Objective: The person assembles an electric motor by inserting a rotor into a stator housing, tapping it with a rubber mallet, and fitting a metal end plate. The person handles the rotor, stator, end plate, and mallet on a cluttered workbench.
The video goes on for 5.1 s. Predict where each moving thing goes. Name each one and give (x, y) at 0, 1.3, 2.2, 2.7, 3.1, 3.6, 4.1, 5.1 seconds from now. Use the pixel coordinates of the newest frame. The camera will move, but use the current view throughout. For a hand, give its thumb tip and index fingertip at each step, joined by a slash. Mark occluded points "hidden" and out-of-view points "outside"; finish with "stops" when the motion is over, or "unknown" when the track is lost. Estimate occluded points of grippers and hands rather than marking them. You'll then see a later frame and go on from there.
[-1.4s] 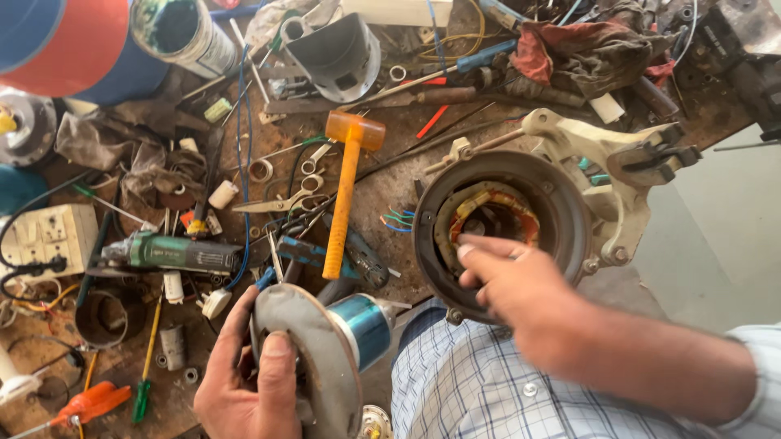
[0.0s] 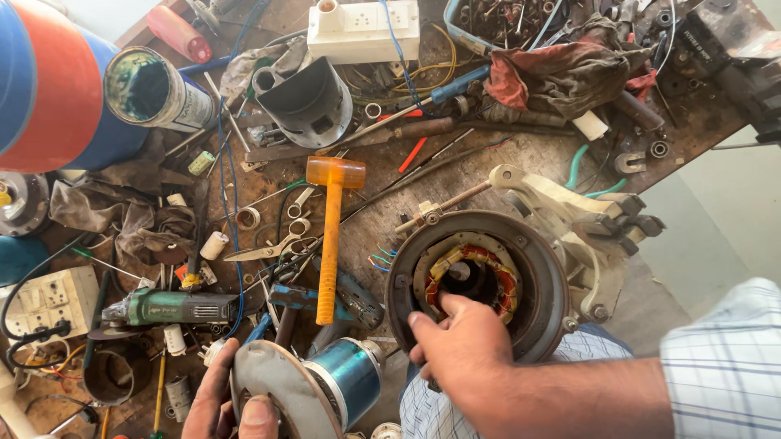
blue rotor with attached grey slotted end plate: (297, 394) (481, 291) (489, 297) (508, 296) (513, 294) (511, 282) (502, 282) (496, 277)
dark stator housing with cream bracket: (478, 287) (496, 274) (493, 277) (498, 276) (492, 274) (490, 266) (483, 264) (485, 260)
left hand: (254, 392)/(224, 349) (484, 252)/(437, 190) (488, 268)/(442, 208) (510, 269)/(472, 207) (516, 266)/(484, 202) (519, 260)/(490, 193) (517, 260)/(487, 191) (513, 255)/(481, 188)
right hand: (413, 313)/(442, 294) (585, 288)/(556, 305) (551, 293)/(526, 319) (541, 301)/(520, 318) (533, 304)/(520, 315) (533, 302)/(523, 310) (529, 299)/(518, 306) (530, 295)/(521, 304)

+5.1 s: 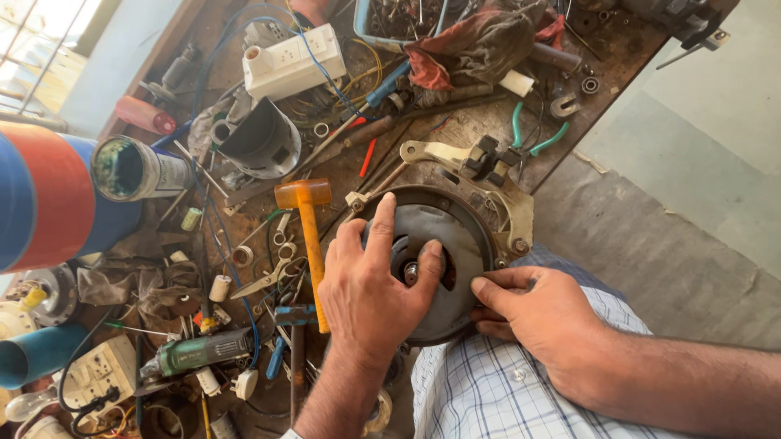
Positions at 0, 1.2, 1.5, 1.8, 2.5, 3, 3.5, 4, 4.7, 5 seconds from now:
dark stator housing with cream bracket: (431, 259) (437, 253) stops
left hand: (433, 248)/(386, 198) (446, 246)/(393, 175) (447, 247)/(393, 178) (446, 245)/(398, 174) (446, 243)/(396, 170) (446, 242)/(402, 170) (454, 239)/(396, 175) (446, 244)/(402, 175) (430, 290)/(409, 254) (429, 267)/(414, 262)
right hand: (477, 280)/(479, 290) (449, 279)/(455, 290) (449, 279)/(456, 291) (449, 278)/(455, 290) (447, 274)/(452, 285) (445, 277)/(453, 290) (458, 274)/(460, 281) (452, 271)/(455, 279) (458, 274)/(470, 289) (462, 270)/(473, 292)

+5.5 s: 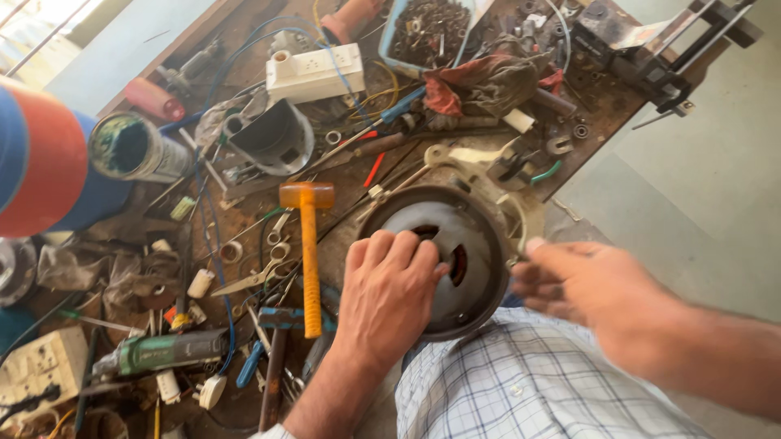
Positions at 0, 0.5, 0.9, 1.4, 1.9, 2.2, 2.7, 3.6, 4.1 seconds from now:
blue rotor with attached grey slotted end plate: (437, 259) (434, 241) (432, 242) (435, 240) (435, 245) (436, 244) (436, 249) (453, 246) (431, 253)
dark stator housing with cream bracket: (441, 256) (435, 246) (437, 238) (440, 237) (439, 241) (441, 241) (442, 245) (459, 241) (437, 251)
left hand: (444, 266)/(431, 260) (463, 278)/(401, 202) (467, 283)/(405, 206) (466, 281)/(399, 200) (408, 259)/(383, 218) (410, 256)/(385, 217) (372, 260)/(350, 227) (284, 315)/(266, 320) (316, 256)/(304, 258)
right hand: (539, 246)/(530, 265) (514, 225)/(513, 225) (477, 225)/(494, 213) (483, 220)/(485, 216) (483, 225)/(491, 215) (482, 224)/(490, 212) (483, 225)/(482, 220) (501, 231)/(499, 235) (482, 239)/(479, 246)

